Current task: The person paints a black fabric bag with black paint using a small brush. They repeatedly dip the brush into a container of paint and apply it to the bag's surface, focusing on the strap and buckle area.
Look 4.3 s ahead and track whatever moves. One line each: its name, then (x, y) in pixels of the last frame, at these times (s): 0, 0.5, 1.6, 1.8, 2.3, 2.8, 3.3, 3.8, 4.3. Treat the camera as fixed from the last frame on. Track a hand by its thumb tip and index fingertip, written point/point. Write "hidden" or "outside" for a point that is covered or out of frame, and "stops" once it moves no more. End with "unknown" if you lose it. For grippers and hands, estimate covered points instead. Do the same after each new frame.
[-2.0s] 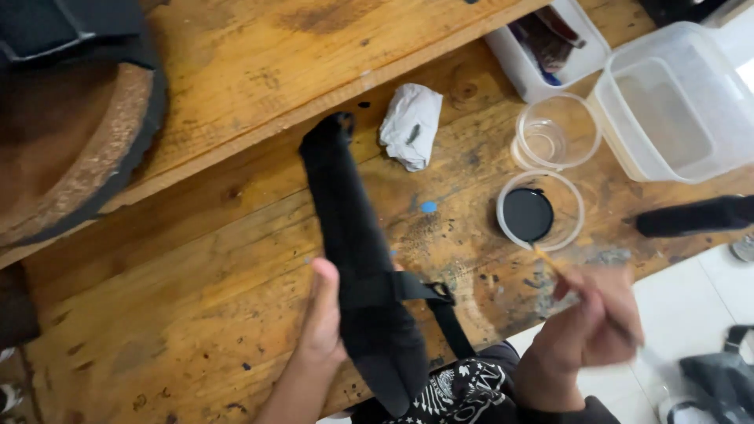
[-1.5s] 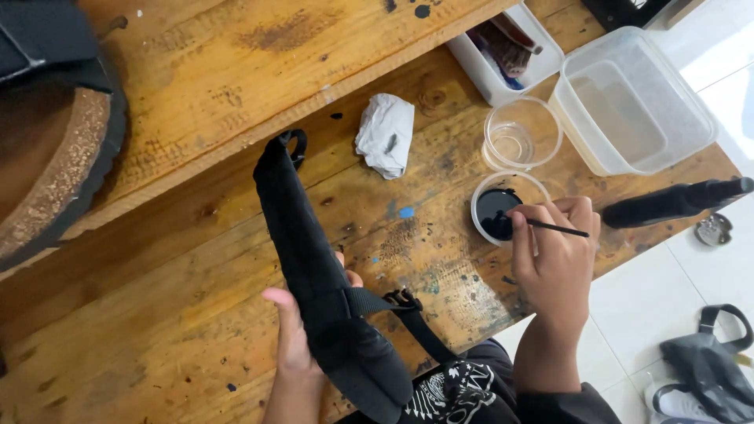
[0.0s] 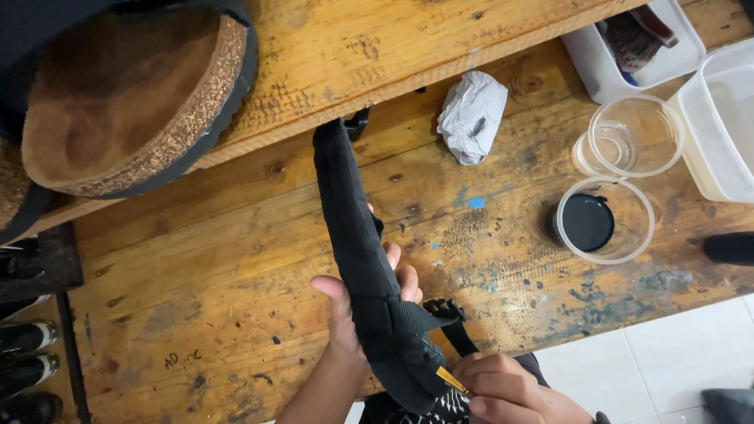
small paintbrush: (468, 395) (472, 395) (472, 401) (471, 400) (473, 400) (473, 402) (469, 416) stops
left hand: (317, 286)/(391, 272) (314, 287)/(368, 211) (309, 301)/(369, 222) (308, 302)/(369, 225) (308, 303)/(368, 226) (305, 304)/(369, 226) stops
right hand: outside/(471, 396) (482, 419)/(479, 399) (485, 416)/(479, 408) (485, 419)/(482, 406) (487, 419)/(482, 406) (486, 419)/(480, 408) (463, 422)/(464, 411) outside/(464, 410) (459, 419)/(459, 406)

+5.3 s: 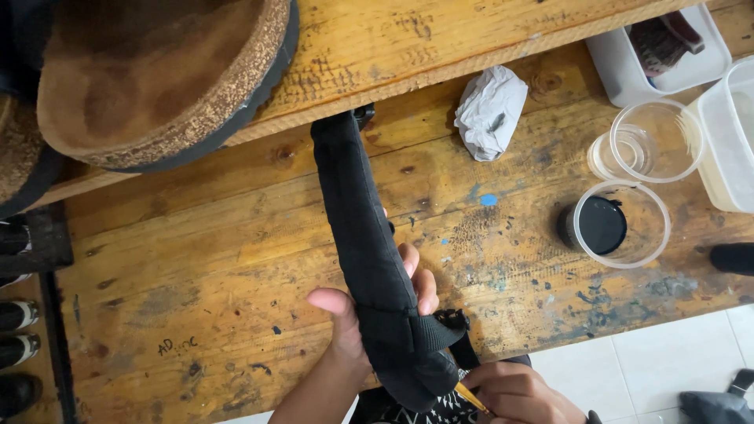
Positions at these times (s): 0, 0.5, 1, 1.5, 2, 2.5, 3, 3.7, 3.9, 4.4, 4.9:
black padded bag strap: (375, 265) (374, 263) (370, 263) (370, 263) (372, 263) (368, 263) (378, 257) (424, 258) (445, 253) (444, 248) (438, 249)
small paintbrush: (485, 411) (465, 398) (469, 392) (468, 396) (477, 394) (459, 391) (490, 381) (717, 273) (689, 257) (681, 250) (585, 368)
left hand: (315, 301)/(401, 255) (307, 309)/(407, 255) (294, 325)/(412, 245) (295, 324)/(412, 245) (295, 324)/(413, 246) (295, 326)/(408, 243) (304, 307)/(408, 243) (386, 272)/(389, 213) (453, 330)/(392, 215) (472, 362)/(416, 237) (471, 353)/(406, 233)
right hand: (480, 416)/(485, 414) (462, 406)/(464, 402) (467, 404)/(465, 393) (465, 404)/(463, 393) (477, 400)/(470, 385) (460, 405)/(461, 379) (488, 397)/(497, 387) (677, 236)/(665, 239) (653, 226)/(644, 233) (646, 225)/(641, 228) (605, 403)/(599, 385)

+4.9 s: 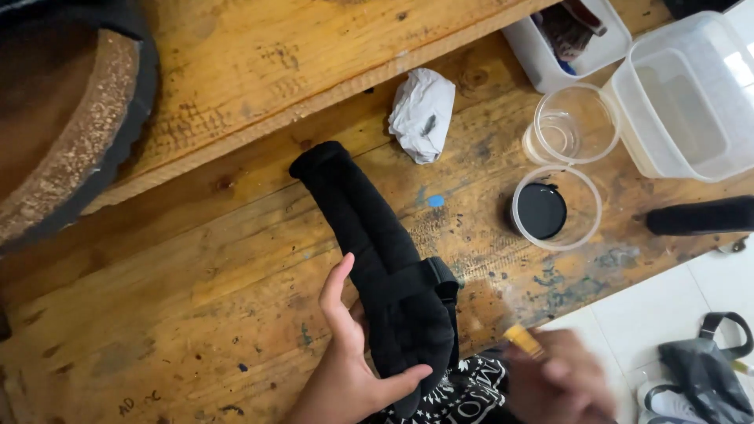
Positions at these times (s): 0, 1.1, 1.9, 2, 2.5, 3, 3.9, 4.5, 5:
small paintbrush: (544, 359) (477, 386) (479, 384) (478, 374) (486, 384) (483, 376) (471, 373) (562, 357) (607, 243)
left hand: (429, 367)/(351, 255) (434, 366)/(351, 261) (433, 367)/(352, 262) (433, 367)/(352, 262) (434, 366)/(351, 261) (433, 366)/(349, 262) (432, 370)/(348, 272) (431, 365)/(344, 271) (443, 329)/(360, 233)
right hand: (565, 392)/(559, 374) (479, 398)/(478, 380) (476, 399)/(482, 385) (476, 389)/(482, 377) (477, 387)/(493, 389) (490, 393)/(490, 382) (468, 381)/(474, 382) (565, 352)/(558, 334) (574, 216)/(560, 220)

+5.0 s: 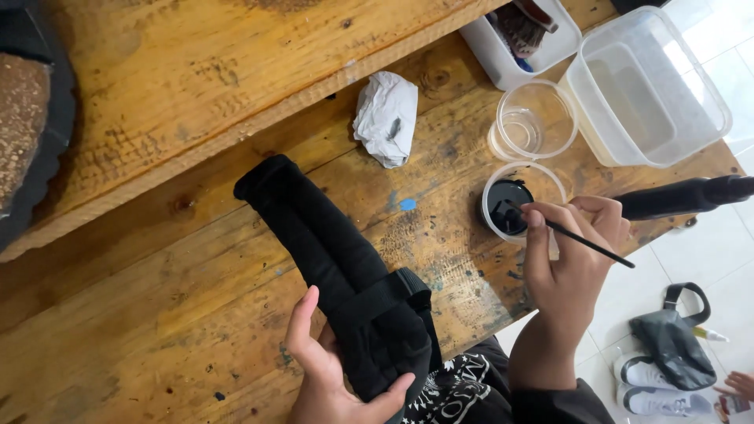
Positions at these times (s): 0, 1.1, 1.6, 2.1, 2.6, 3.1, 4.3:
small paintbrush: (569, 234) (462, 392) (453, 393) (441, 384) (443, 396) (435, 384) (428, 387)
left hand: (419, 336)/(326, 245) (409, 371)/(321, 293) (407, 374)/(324, 298) (409, 373)/(328, 300) stops
right hand: (537, 210)/(524, 214) (462, 397)/(465, 395) (452, 400)/(453, 396) (443, 398)/(444, 392) (441, 398)/(442, 399) (436, 396)/(439, 394) (431, 408)/(435, 395)

